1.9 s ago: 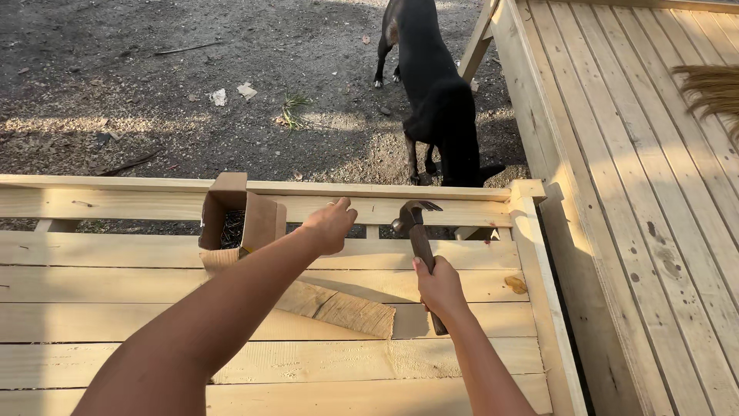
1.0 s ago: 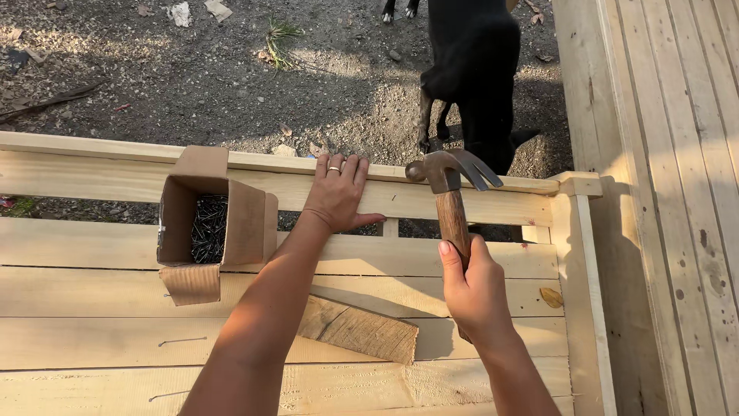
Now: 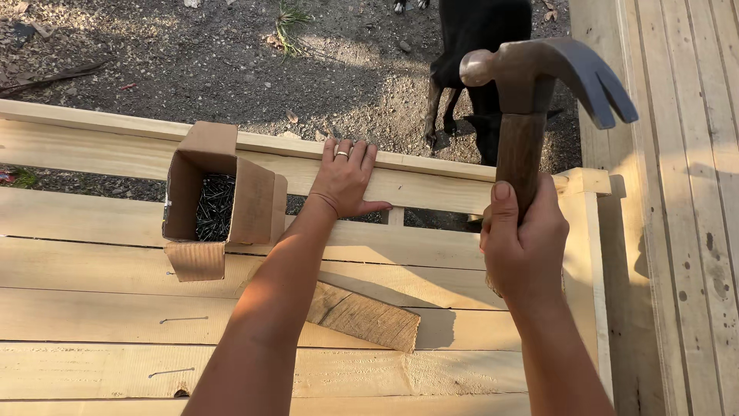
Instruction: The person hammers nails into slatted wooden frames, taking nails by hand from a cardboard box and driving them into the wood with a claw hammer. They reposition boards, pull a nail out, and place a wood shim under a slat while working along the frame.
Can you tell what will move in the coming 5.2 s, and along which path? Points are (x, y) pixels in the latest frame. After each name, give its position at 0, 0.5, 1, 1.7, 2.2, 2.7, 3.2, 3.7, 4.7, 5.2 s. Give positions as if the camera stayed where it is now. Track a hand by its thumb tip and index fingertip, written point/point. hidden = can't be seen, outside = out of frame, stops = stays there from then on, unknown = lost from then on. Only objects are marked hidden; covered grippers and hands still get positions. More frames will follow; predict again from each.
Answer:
claw hammer with wooden handle: (522, 139) (463, 190) (421, 210) (408, 203) (411, 207) (418, 205) (435, 207) (444, 231) (443, 246) (427, 277)
left hand: (389, 208)/(370, 145) (390, 207)/(370, 143) (373, 173)/(372, 142) (291, 180)/(288, 172) (231, 176)/(241, 160) (217, 159)/(225, 158) (271, 149)/(274, 141) (377, 225)/(382, 214) (393, 237)/(398, 210) (391, 237)/(397, 210)
right hand: (494, 198)/(495, 211) (441, 223)/(451, 233) (425, 230)/(437, 237) (401, 239)/(418, 234) (403, 240)/(417, 235) (409, 242)/(423, 237) (416, 242)/(428, 241) (421, 256)/(431, 259) (426, 266)/(433, 272) (421, 311)/(434, 314)

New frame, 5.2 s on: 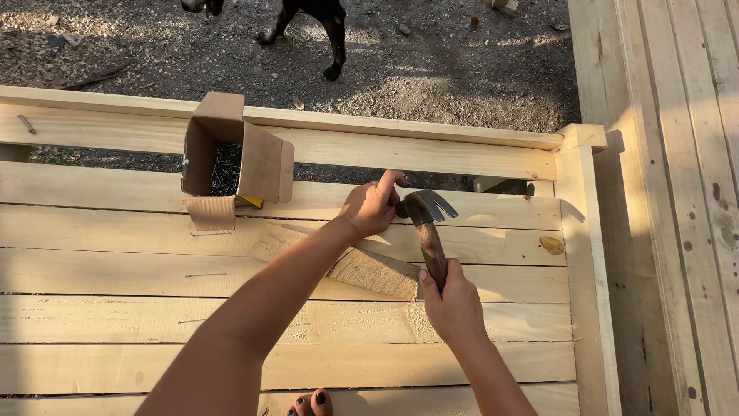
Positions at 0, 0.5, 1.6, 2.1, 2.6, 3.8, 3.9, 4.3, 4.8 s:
claw hammer with wooden handle: (428, 239) (462, 246) (444, 242) (432, 238) (454, 243) (453, 263) (453, 261) (444, 238) (428, 216)
long pale wooden slat: (170, 191) (170, 191) (170, 191) (170, 191) (170, 191) (295, 194) (290, 195) (293, 186) (303, 184)
left hand: (395, 207)/(398, 180) (389, 209)/(402, 204) (396, 209)/(397, 205) (395, 207)/(396, 203) (371, 185)/(373, 178) (376, 213)/(370, 166) (378, 221)/(367, 157) (379, 215)/(379, 161) (374, 197)/(378, 160)
right hand: (424, 270)/(437, 274) (445, 268)/(451, 277) (427, 262)/(430, 266) (425, 266)/(440, 267) (439, 265)/(450, 273) (436, 282)/(442, 294) (437, 279)/(442, 291) (430, 260)/(438, 268) (418, 242)/(435, 246)

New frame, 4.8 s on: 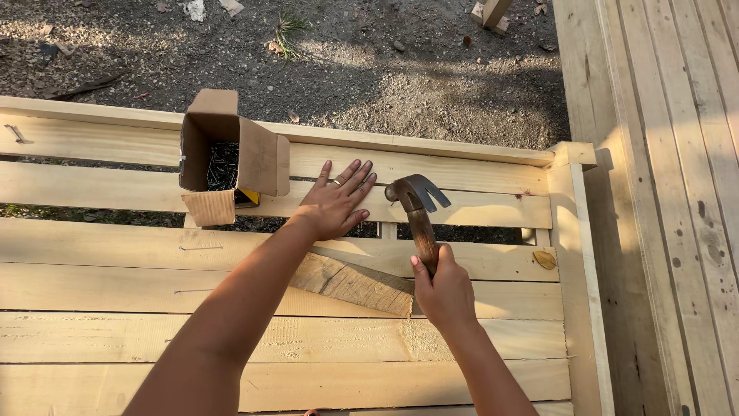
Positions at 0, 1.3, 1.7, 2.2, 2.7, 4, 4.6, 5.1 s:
claw hammer with wooden handle: (423, 231) (449, 192) (584, 215) (676, 229) (609, 246) (568, 240) (563, 233) (578, 225)
thin steel nail: hidden hidden (466, 223) (550, 264) (511, 199) (517, 203) (520, 206) (522, 207)
left hand: (369, 210)/(373, 174) (211, 160)/(221, 150) (468, 225)/(451, 229) (549, 264)/(549, 260) (507, 201)/(502, 200) (516, 207)/(514, 203) (517, 208)/(515, 207) (518, 208)/(516, 208)
right hand: (413, 256)/(430, 261) (446, 220)/(456, 224) (570, 254)/(567, 251) (631, 261)/(637, 255) (581, 273)/(588, 264) (566, 263)/(570, 263) (561, 262)/(572, 269) (569, 254)/(581, 260)

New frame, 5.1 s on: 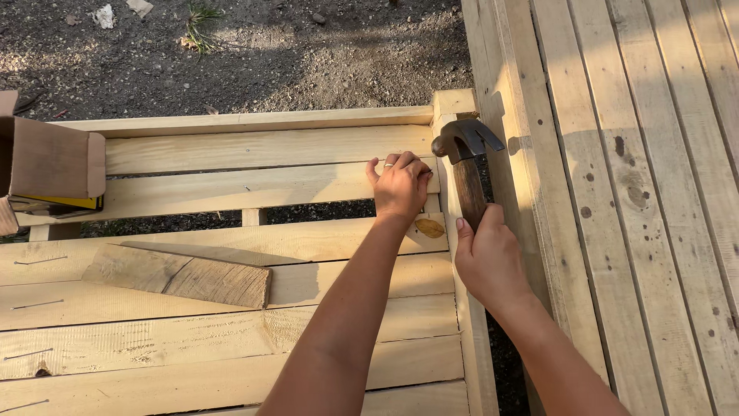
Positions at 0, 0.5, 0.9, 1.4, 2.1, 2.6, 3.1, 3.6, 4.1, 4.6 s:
claw hammer with wooden handle: (469, 185) (475, 182) (461, 194) (458, 187) (349, 227) (145, 198) (203, 241) (260, 218) (327, 225) (341, 240)
cardboard box of nails: (46, 165) (46, 165) (46, 165) (46, 165) (24, 172) (66, 182) (47, 196) stops
rough wooden shim: (179, 276) (179, 276) (179, 276) (179, 276) (179, 276) (179, 276) (179, 276) (179, 276) (196, 280) (146, 319)
thin steel nail: hidden hidden hidden hidden hidden hidden hidden (176, 263) (209, 250) (230, 243)
left hand: (426, 174)/(424, 176) (402, 196)/(396, 164) (403, 195)/(397, 166) (402, 188)/(397, 161) (98, 192)/(69, 177) (144, 168)/(150, 155) (164, 158)/(171, 155) (215, 224)/(196, 217) (227, 239)/(246, 220) (248, 233)/(254, 223)
right hand: (460, 219)/(480, 224) (466, 216)/(480, 218) (458, 223)/(476, 230) (457, 221)/(474, 228) (345, 248)/(356, 254) (135, 215)/(163, 225) (189, 264)/(201, 271) (226, 248)/(245, 243) (293, 254)/(315, 241) (322, 265)/(332, 265)

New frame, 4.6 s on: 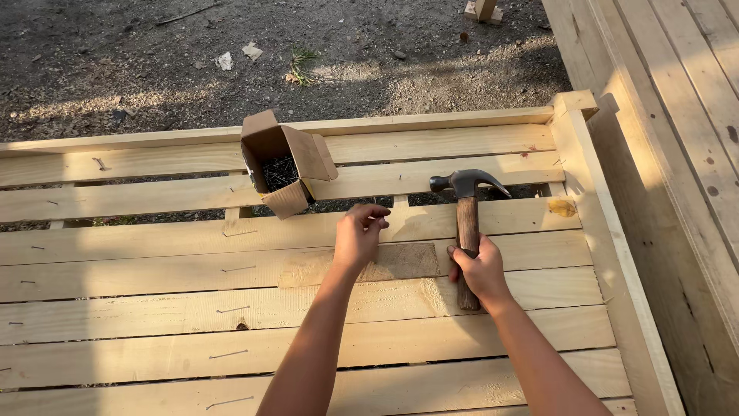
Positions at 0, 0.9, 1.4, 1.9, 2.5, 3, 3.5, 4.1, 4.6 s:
claw hammer with wooden handle: (468, 225) (464, 226) (446, 238) (458, 235) (439, 234) (422, 250) (440, 238) (630, 178) (672, 236)
small yellow leaf: (561, 207) (561, 207) (561, 207) (561, 207) (561, 207) (561, 207) (561, 207) (561, 207) (527, 155)
thin steel nail: (382, 222) (404, 222) (407, 222) stops
thin steel nail: hidden hidden hidden hidden hidden hidden hidden (490, 154) (507, 181)
left hand: (380, 221)/(387, 212) (405, 223)/(403, 202) (406, 224)/(402, 188) (373, 210)/(378, 192) (292, 148)/(287, 141) (290, 159)/(291, 156) (285, 151)/(288, 138) (489, 156)/(489, 154) (514, 180)/(511, 180)
right hand: (450, 248)/(457, 249) (450, 246)/(458, 250) (445, 268)/(464, 274) (448, 262)/(463, 264) (429, 250)/(434, 263) (413, 267)/(416, 279) (430, 254)/(433, 268) (629, 205)/(659, 223) (666, 255)/(669, 271)

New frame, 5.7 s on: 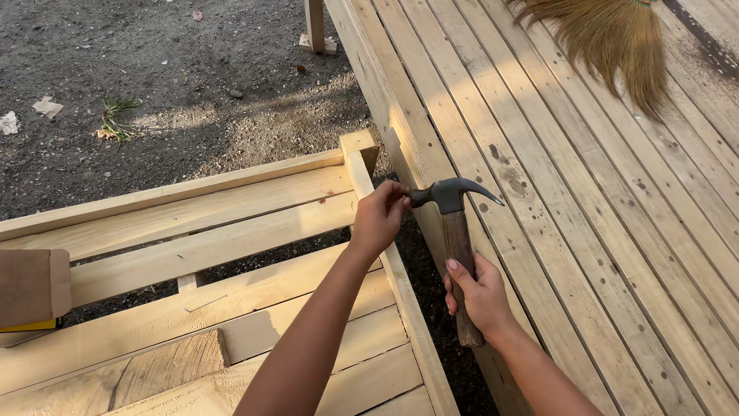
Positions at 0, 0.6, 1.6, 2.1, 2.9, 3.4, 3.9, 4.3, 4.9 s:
claw hammer with wooden handle: (457, 245) (466, 252) (436, 269) (431, 267) (409, 276) (413, 270) (417, 261) (421, 247) (408, 262)
long pale wooden slat: (139, 329) (139, 329) (139, 329) (139, 329) (139, 329) (139, 329) (139, 329) (138, 316) (147, 312)
thin steel nail: (408, 196) (347, 224) (364, 239) (373, 247) (372, 251) (377, 248) hidden hidden hidden
left hand: (405, 198)/(405, 195) (346, 223)/(346, 220) (366, 246)/(365, 249) (374, 248)/(369, 249) (372, 250)/(370, 252) (377, 250)/(371, 250) (357, 261)/(334, 232) (349, 247)/(330, 237) (350, 244)/(332, 234)
right hand: (452, 261)/(450, 270) (459, 265)/(459, 277) (432, 294)/(440, 300) (429, 293)/(446, 292) (411, 303)/(427, 297) (414, 300)/(433, 297) (418, 290)/(437, 276) (420, 281)/(435, 269) (412, 285)/(430, 276)

